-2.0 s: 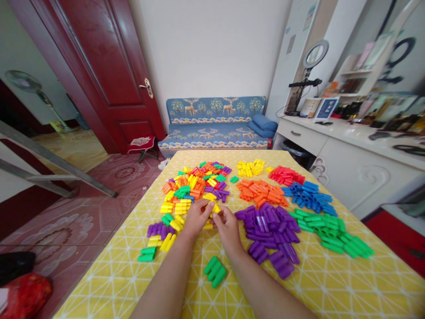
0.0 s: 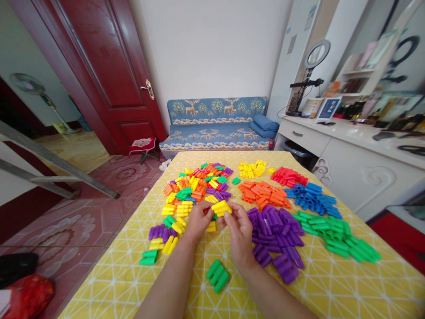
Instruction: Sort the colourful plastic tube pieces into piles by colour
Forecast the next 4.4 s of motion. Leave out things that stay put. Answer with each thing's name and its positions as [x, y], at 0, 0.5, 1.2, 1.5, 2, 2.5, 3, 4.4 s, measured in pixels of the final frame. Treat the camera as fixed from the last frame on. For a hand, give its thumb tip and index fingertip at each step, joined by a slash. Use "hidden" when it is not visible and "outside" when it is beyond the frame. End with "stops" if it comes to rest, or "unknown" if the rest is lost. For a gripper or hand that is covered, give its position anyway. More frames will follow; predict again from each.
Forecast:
yellow tube piece: [221, 208] [260, 166] stops
small green tube piece: [214, 216] [214, 216] [214, 216] [214, 216] [217, 218] [216, 219] [266, 205] hidden
right hand: [228, 211]/[228, 205] [264, 167]/[264, 165] [254, 173]/[255, 170] [235, 183]/[235, 178] [220, 227]/[217, 213] [218, 226]/[212, 216] [266, 209]/[267, 201] [260, 220]/[253, 215]

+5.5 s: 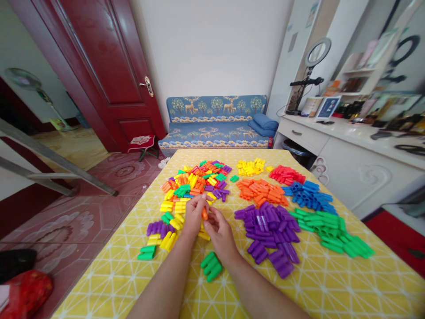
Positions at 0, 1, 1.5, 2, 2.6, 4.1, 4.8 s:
orange tube piece: [205, 214] [205, 207] [208, 215] [211, 223] [211, 223] [211, 223] [208, 224]
yellow tube piece: hidden [215, 211] [221, 207] [216, 205] [216, 207] hidden [258, 164]
green four-tube piece: [211, 266] [211, 266] [211, 266] [211, 266] [211, 266] [211, 266] [209, 250]
left hand: [205, 195]/[212, 201] [204, 195]/[207, 199] [224, 214]/[224, 203] [219, 205]/[217, 202] [212, 198]/[214, 200] [214, 201]/[215, 204] [206, 194]/[209, 194]
right hand: [205, 222]/[206, 208] [215, 215]/[216, 206] [226, 209]/[226, 205] [222, 211]/[225, 203] [219, 212]/[219, 204] unknown

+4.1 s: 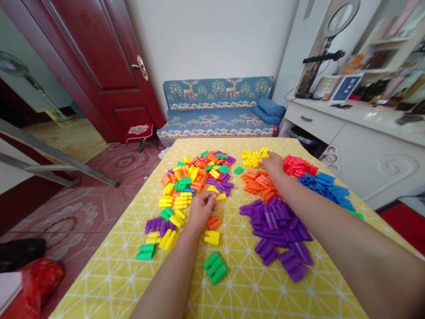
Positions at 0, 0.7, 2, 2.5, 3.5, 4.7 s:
green four-tube piece: [216, 268] [214, 250] [215, 229] [217, 227] [224, 237] hidden
yellow tube piece: [212, 237] [212, 233] [213, 217] [213, 217] hidden hidden
purple multi-tube piece: [158, 226] [158, 226] [195, 253] [189, 266] stops
green two-tube piece: [145, 252] [145, 252] [161, 289] outside stops
yellow three-tube piece: [169, 239] [169, 239] [199, 276] [211, 298] stops
small yellow tube piece: [153, 237] [153, 237] [178, 270] [174, 270] stops
yellow tube piece: [177, 219] [177, 219] [177, 219] [177, 219] [177, 219] [198, 240]
purple tube piece: hidden hidden [226, 189] [226, 189] [226, 189] [210, 212]
left hand: [217, 195]/[219, 198] [209, 189]/[212, 189] [200, 224]/[201, 210] [198, 184]/[194, 178] [194, 197]/[196, 198] [188, 193]/[193, 199]

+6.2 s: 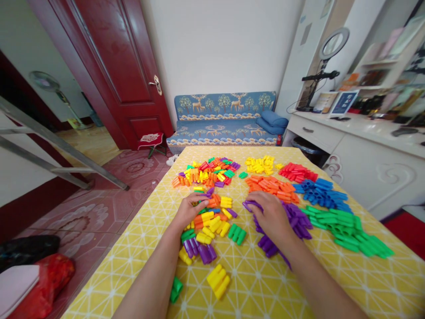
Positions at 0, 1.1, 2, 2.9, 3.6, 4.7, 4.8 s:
orange tube piece: [199, 222] [199, 222] [226, 219] [280, 180] hidden hidden hidden
left hand: [209, 202]/[210, 200] [209, 200]/[210, 202] [225, 213]/[224, 210] [217, 209]/[218, 206] stops
right hand: [250, 204]/[246, 202] [233, 230]/[224, 222] [230, 223]/[223, 210] [280, 180]/[281, 179] [229, 214]/[221, 200] [226, 216]/[220, 202] [225, 214]/[220, 203]

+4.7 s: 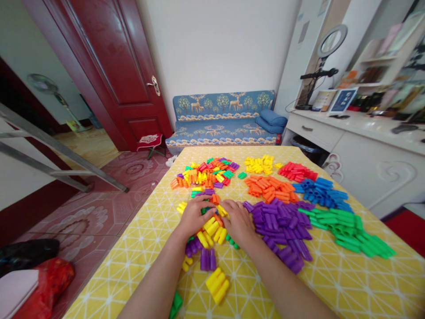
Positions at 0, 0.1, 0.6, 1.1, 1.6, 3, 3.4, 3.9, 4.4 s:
green four-tube piece: [232, 241] [232, 241] [232, 241] [232, 241] [232, 241] [232, 241] [233, 238] [255, 217] [339, 241]
yellow tube piece: [222, 210] [222, 211] [222, 208] [233, 194] [266, 164] hidden hidden hidden hidden
right hand: [225, 217]/[219, 203] [225, 216]/[219, 205] [229, 206]/[224, 201] [239, 192]/[237, 189] [266, 156]/[266, 158] [243, 218]/[239, 219] [235, 250]/[227, 231] [253, 218]/[251, 211] [328, 235]/[324, 232]

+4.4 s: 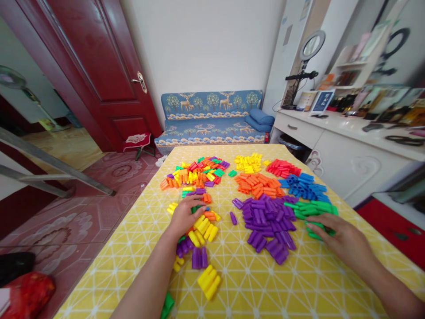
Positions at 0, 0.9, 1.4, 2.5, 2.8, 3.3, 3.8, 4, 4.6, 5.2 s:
orange tube piece: [210, 215] [210, 215] [210, 215] [208, 215] [244, 183] [264, 179] hidden hidden hidden hidden
right hand: [309, 225]/[306, 222] [293, 202]/[284, 195] [277, 223]/[274, 220] [211, 217]/[206, 212] [245, 187]/[240, 183] [267, 183]/[264, 181] [224, 215]/[217, 207] [212, 224]/[205, 211] [212, 221]/[207, 220] [221, 212]/[230, 195]

